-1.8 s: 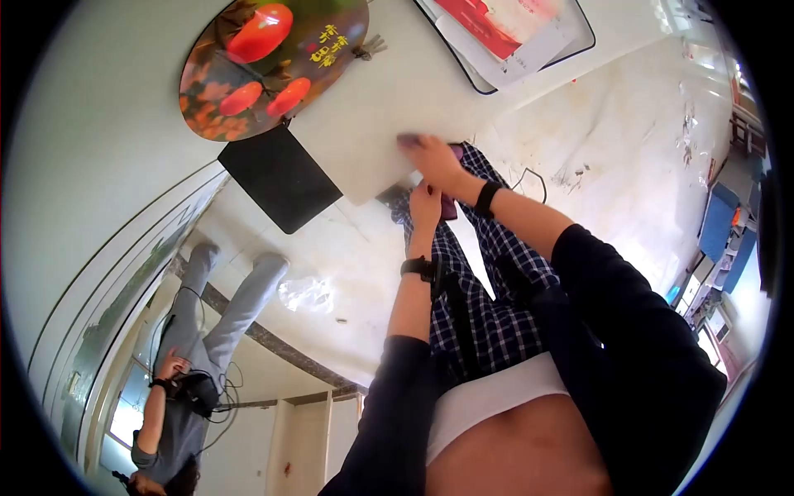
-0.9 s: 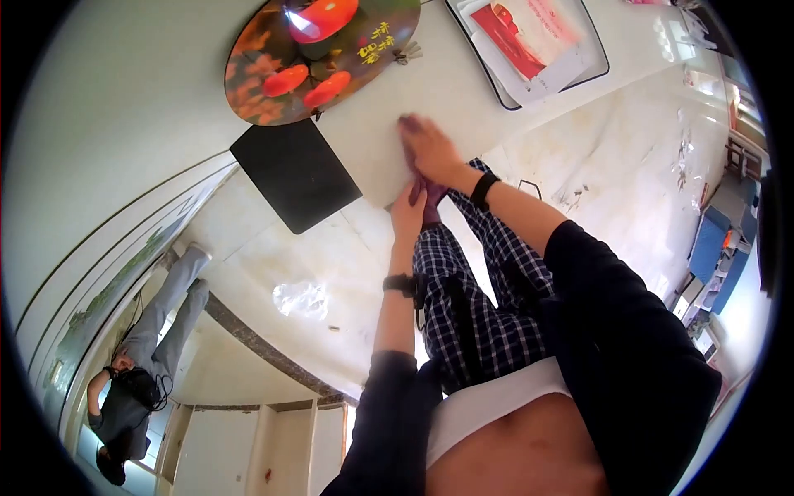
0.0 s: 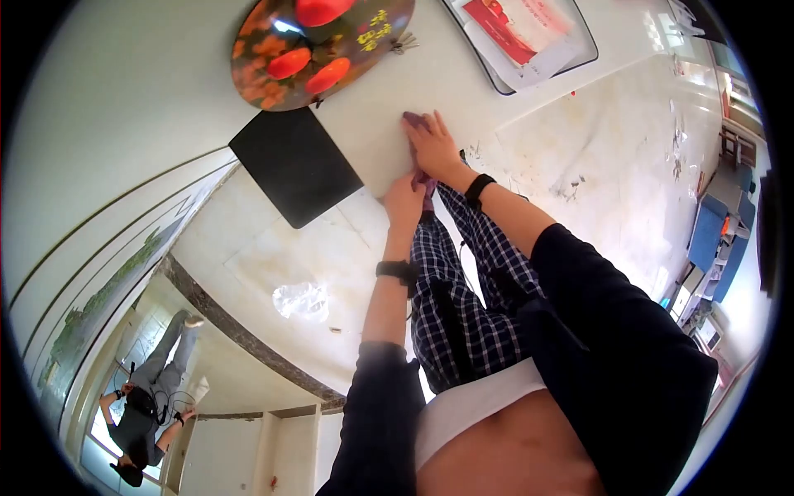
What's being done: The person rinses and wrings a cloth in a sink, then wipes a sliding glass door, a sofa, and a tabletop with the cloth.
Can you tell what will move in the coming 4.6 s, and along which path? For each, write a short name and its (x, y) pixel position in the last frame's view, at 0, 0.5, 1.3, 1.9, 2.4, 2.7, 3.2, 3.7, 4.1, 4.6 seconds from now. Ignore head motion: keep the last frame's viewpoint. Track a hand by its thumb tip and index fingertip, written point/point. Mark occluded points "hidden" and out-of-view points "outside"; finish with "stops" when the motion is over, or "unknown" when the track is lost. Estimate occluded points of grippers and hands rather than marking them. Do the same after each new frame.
purple cleaning cloth: (419, 159) (483, 156) (468, 127) (463, 178) (421, 184) (475, 161) (406, 192) (446, 160) (404, 173) (418, 188)
left hand: (422, 185)/(419, 173) (482, 167)/(476, 155) (471, 147)/(457, 134) (459, 195)/(455, 184) (427, 209)/(425, 197) (473, 185)/(470, 174) (408, 209)/(402, 199) (452, 186)/(443, 176) (402, 198)/(402, 194) (419, 197)/(415, 192)
right hand: (418, 145)/(406, 118) (482, 125)/(479, 100) (466, 107)/(456, 83) (464, 165)/(455, 141) (431, 187)/(416, 167) (484, 159)/(479, 133) (420, 191)/(404, 172) (423, 164)/(424, 131) (369, 186)/(351, 169) (392, 179)/(373, 183)

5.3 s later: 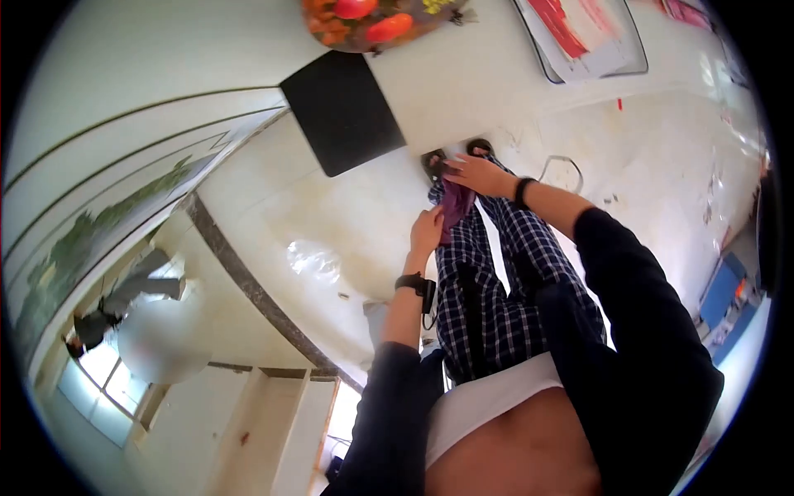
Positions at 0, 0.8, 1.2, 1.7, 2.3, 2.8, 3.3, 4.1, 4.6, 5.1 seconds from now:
purple cleaning cloth: (454, 202) (463, 280) (431, 344) (380, 437) (331, 396) (278, 395) (280, 406) (255, 411) (244, 412) (227, 418)
left hand: (440, 215)/(440, 206) (436, 299)/(435, 274) (421, 339)/(413, 327) (386, 412)/(364, 409) (324, 399)/(321, 393) (279, 403)/(280, 400) (280, 411)/(281, 408) (256, 417)/(258, 414) (243, 415)/(244, 415) (227, 418)/(227, 417)
right hand: (467, 182)/(448, 175) (507, 274)/(480, 272) (446, 367)/(425, 365) (368, 464)/(360, 462) outside/(237, 495) outside outside (188, 469)/(183, 462) (194, 427)/(194, 429) (225, 417)/(225, 418)

